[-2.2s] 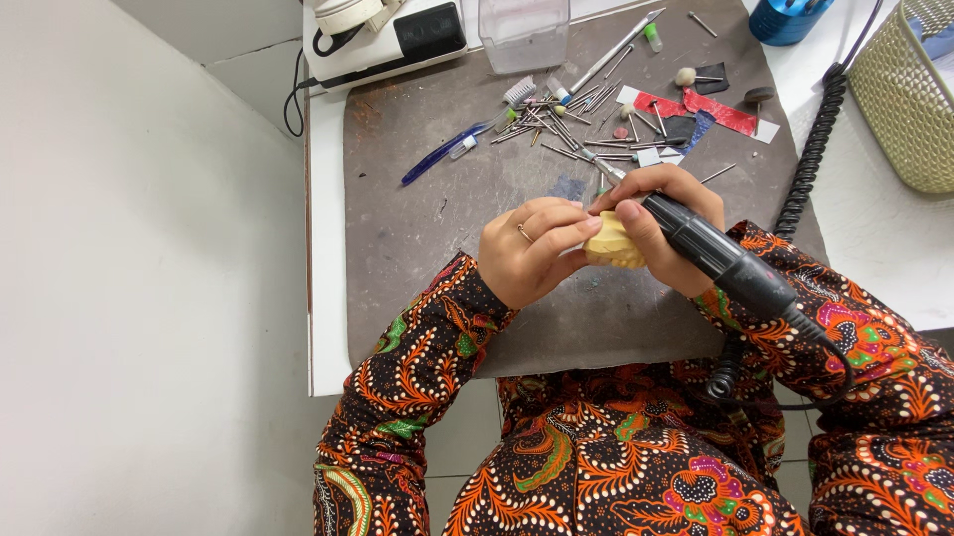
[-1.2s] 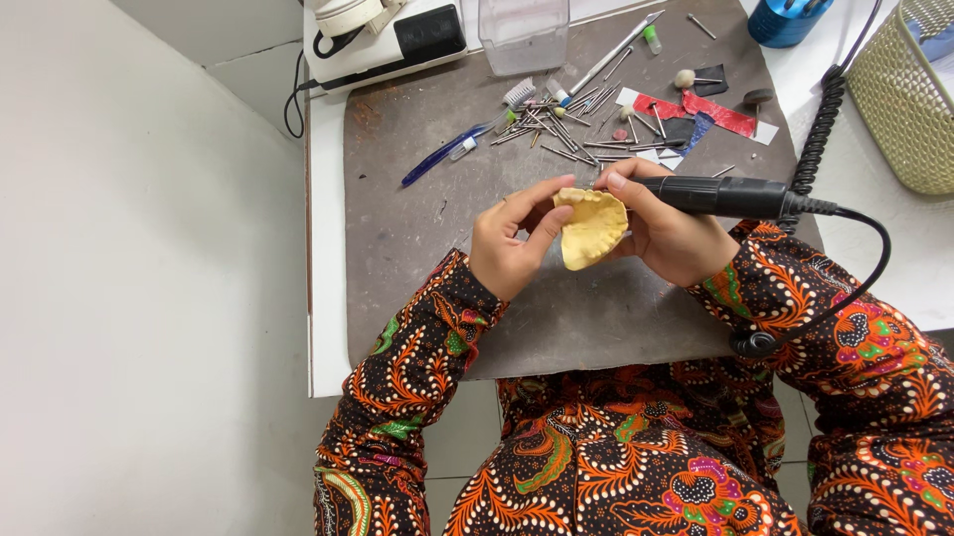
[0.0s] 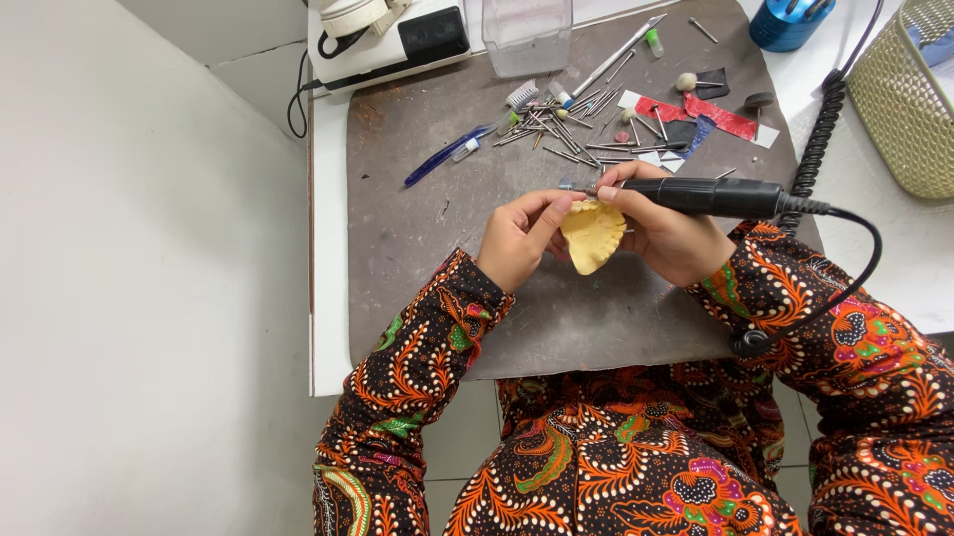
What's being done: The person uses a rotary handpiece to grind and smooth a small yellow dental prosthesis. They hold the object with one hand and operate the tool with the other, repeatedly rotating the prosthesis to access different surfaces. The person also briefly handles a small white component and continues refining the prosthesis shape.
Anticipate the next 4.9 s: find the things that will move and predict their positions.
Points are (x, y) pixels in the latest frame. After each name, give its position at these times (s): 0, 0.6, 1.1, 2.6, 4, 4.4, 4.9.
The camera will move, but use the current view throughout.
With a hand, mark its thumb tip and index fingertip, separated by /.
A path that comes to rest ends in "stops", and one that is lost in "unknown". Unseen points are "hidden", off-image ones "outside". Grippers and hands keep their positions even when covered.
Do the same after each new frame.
black rotary handpiece: (696, 195) (691, 216) (690, 262) (689, 264) (660, 239) (634, 249) (662, 246)
small white dental crown piece: (581, 204) hidden hidden hidden (583, 212) (571, 204) (559, 201)
left hand: (562, 204)/(581, 202) (575, 220)/(576, 183) (579, 242)/(575, 191) (582, 242)/(572, 193) (572, 220)/(575, 206) (565, 212)/(566, 202) (544, 194)/(568, 191)
right hand: (611, 191)/(604, 184) (606, 202)/(610, 179) (596, 222)/(613, 193) (604, 237)/(619, 213) (601, 215)/(602, 196) (597, 231)/(590, 206) (595, 211)/(601, 188)

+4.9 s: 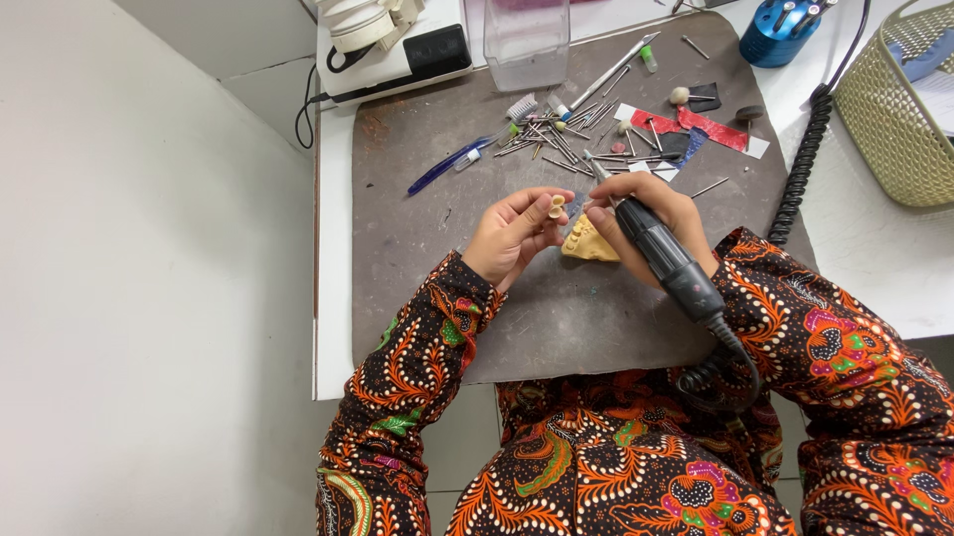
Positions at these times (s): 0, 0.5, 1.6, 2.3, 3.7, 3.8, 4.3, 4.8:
black rotary handpiece: (657, 250) (700, 221) (727, 229) (726, 229) (728, 226) (729, 226) (733, 224) (741, 223)
small white dental crown piece: (558, 207) (558, 212) (563, 230) stops
left hand: (544, 200)/(567, 198) (544, 201)/(556, 209) (554, 213)/(558, 221) (557, 218)/(560, 226) (559, 220)/(561, 229) (557, 220)/(561, 229) (559, 222)/(561, 231) (557, 221)/(572, 217)
right hand: (593, 216)/(598, 194) (623, 202)/(609, 175) (623, 219)/(625, 214) (624, 224)/(625, 217) (628, 225)/(627, 220) (627, 225)/(625, 220) (637, 230)/(634, 221) (647, 218)/(646, 206)

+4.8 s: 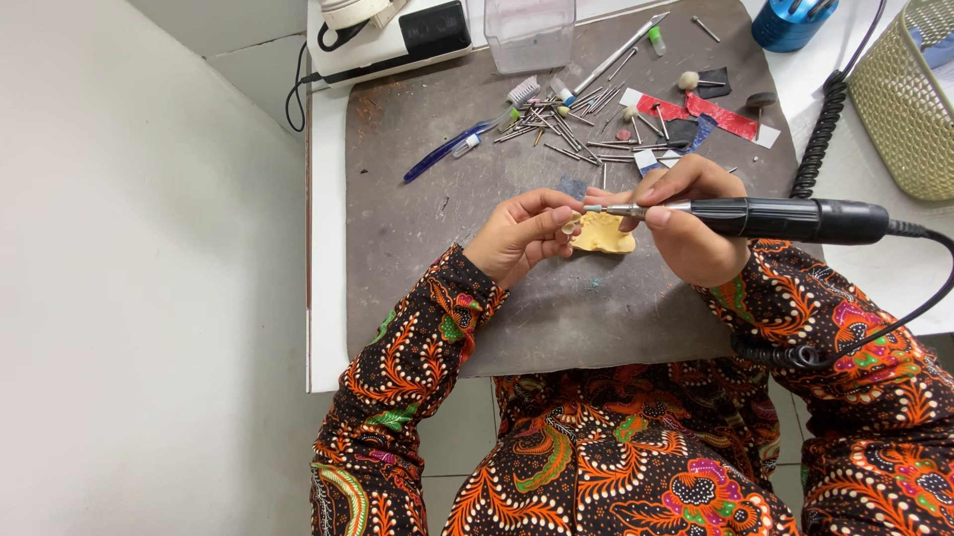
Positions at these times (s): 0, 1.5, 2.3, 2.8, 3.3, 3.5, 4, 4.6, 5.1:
black rotary handpiece: (757, 217) (747, 243) (748, 253) (732, 275) (731, 274) (730, 272) (740, 268) (730, 286) (743, 268)
left hand: (561, 212)/(576, 208) (559, 227)/(559, 206) (563, 237)/(574, 215) (564, 236)/(566, 222) (566, 235)/(566, 220) (566, 236)/(566, 220) (555, 224)/(566, 211) (551, 219)/(567, 221) (555, 220)/(567, 234)
right hand: (657, 211)/(657, 198) (659, 213)/(664, 197) (645, 234)/(642, 221) (632, 253)/(634, 239) (629, 252)/(633, 239) (629, 252)/(633, 240) (641, 246)/(639, 229) (631, 263)/(634, 246) (637, 247)/(634, 233)

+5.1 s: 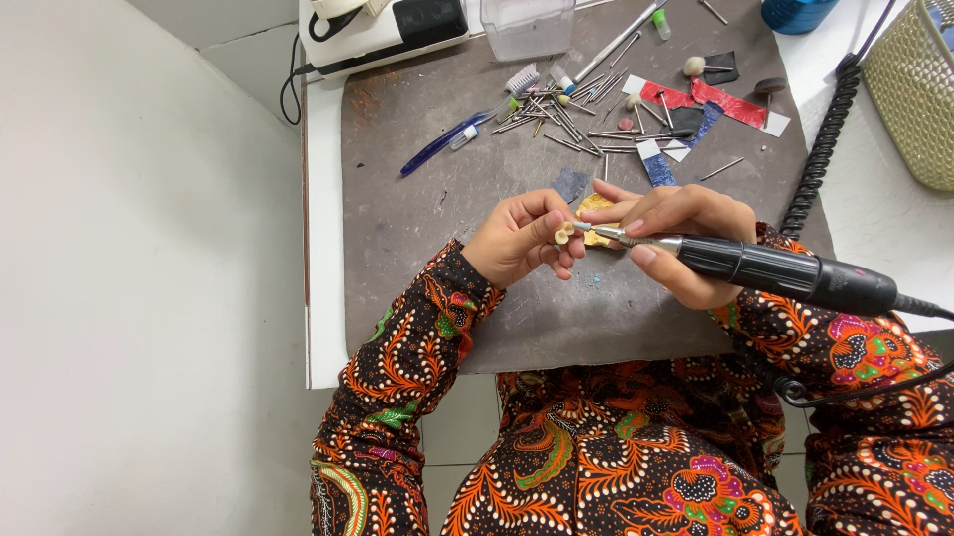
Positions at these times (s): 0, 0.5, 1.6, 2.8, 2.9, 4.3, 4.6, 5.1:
black rotary handpiece: (750, 265) (750, 261) (754, 248) (784, 177) (786, 180) (786, 185) stops
small white dental crown piece: (563, 232) (569, 240) (567, 256) (578, 216) (579, 212) hidden hidden (567, 219)
left hand: (555, 212)/(568, 227) (561, 221)/(572, 230) (565, 236)/(573, 246) (559, 204)/(556, 194) (576, 219)/(568, 207) (558, 224)/(573, 204) (565, 236)/(582, 184) (581, 240)/(568, 207)
right hand: (640, 242)/(637, 228) (637, 247)/(631, 233) (641, 247)/(636, 244) (702, 156)/(698, 161) (702, 158)/(697, 159) (698, 161)/(695, 161) (703, 163)/(699, 164) (704, 160)/(697, 154)

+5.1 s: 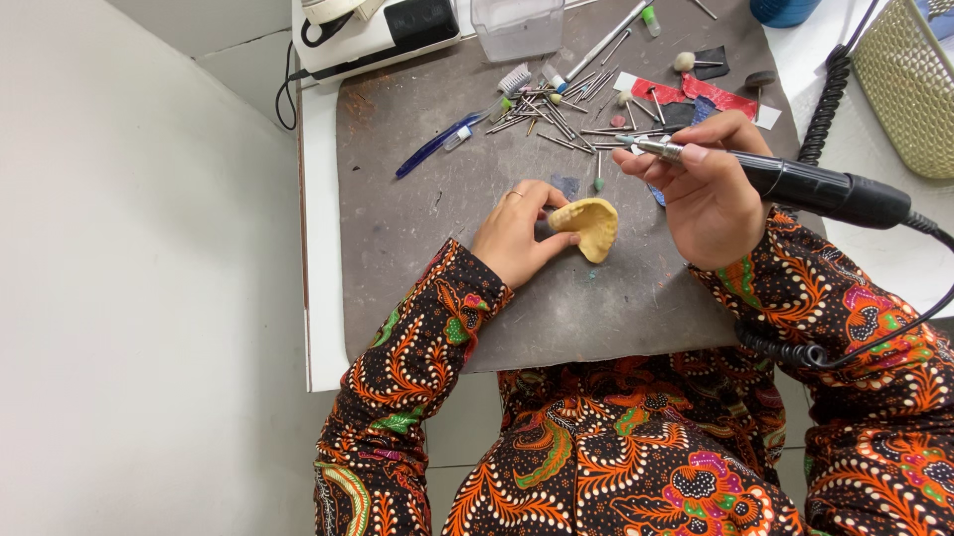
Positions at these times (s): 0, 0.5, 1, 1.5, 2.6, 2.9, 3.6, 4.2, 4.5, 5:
black rotary handpiece: (778, 180) (731, 206) (674, 208) (670, 214) (690, 174) (711, 169) (711, 174) (702, 189) (708, 205) (712, 218)
yellow dental arch model: (589, 228) (612, 238) (608, 252) (608, 252) (648, 283) (652, 272) (659, 258) (632, 259) stops
left hand: (575, 238)/(561, 206) (585, 257)/(595, 218) (572, 229)/(580, 201) (533, 236)/(547, 200) (635, 226)/(621, 180) (645, 241)/(626, 189) (651, 297)/(641, 234) (627, 288)/(609, 256) stops
right hand: (693, 154)/(686, 149) (656, 144)/(664, 128) (613, 160)/(631, 141) (596, 167)/(606, 151) (627, 120)/(641, 109) (647, 108)/(658, 98) (650, 110)/(665, 98) (617, 158)/(615, 150) (616, 177)/(614, 161) (623, 179)/(624, 160)

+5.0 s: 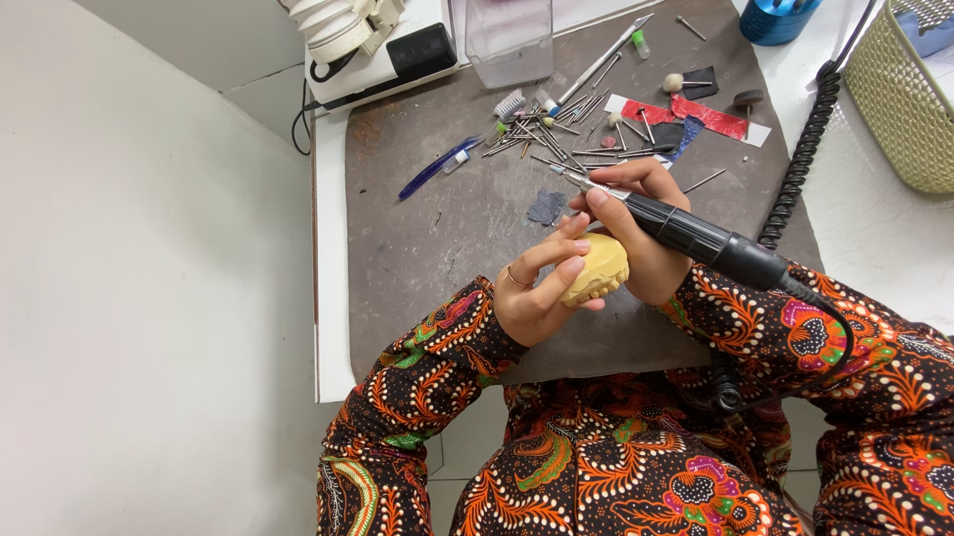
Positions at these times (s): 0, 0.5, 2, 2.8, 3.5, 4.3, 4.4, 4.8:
black rotary handpiece: (686, 232) (655, 218) (649, 219) (653, 218) (650, 226) (640, 226) (640, 226) (651, 222)
yellow dental arch model: (598, 268) (551, 230) (567, 233) (572, 230) (575, 237) (564, 241) (564, 238) (570, 228)
small white dental crown piece: hidden hidden (552, 206) (550, 206) (558, 212) (536, 191) (535, 192) (552, 204)
left hand: (603, 300)/(582, 267) (548, 208)/(531, 219) (548, 214)/(546, 204) (552, 216)/(550, 195) (554, 222)/(550, 213) (537, 202)/(534, 191) (535, 200)/(532, 190) (550, 215)/(550, 197)
right hand: (600, 196)/(602, 178) (572, 196)/(562, 183) (577, 196)/(583, 183) (580, 192)/(586, 178) (580, 196)/(584, 182) (573, 206)/(575, 187) (575, 203)/(577, 184) (581, 190)/(585, 173)

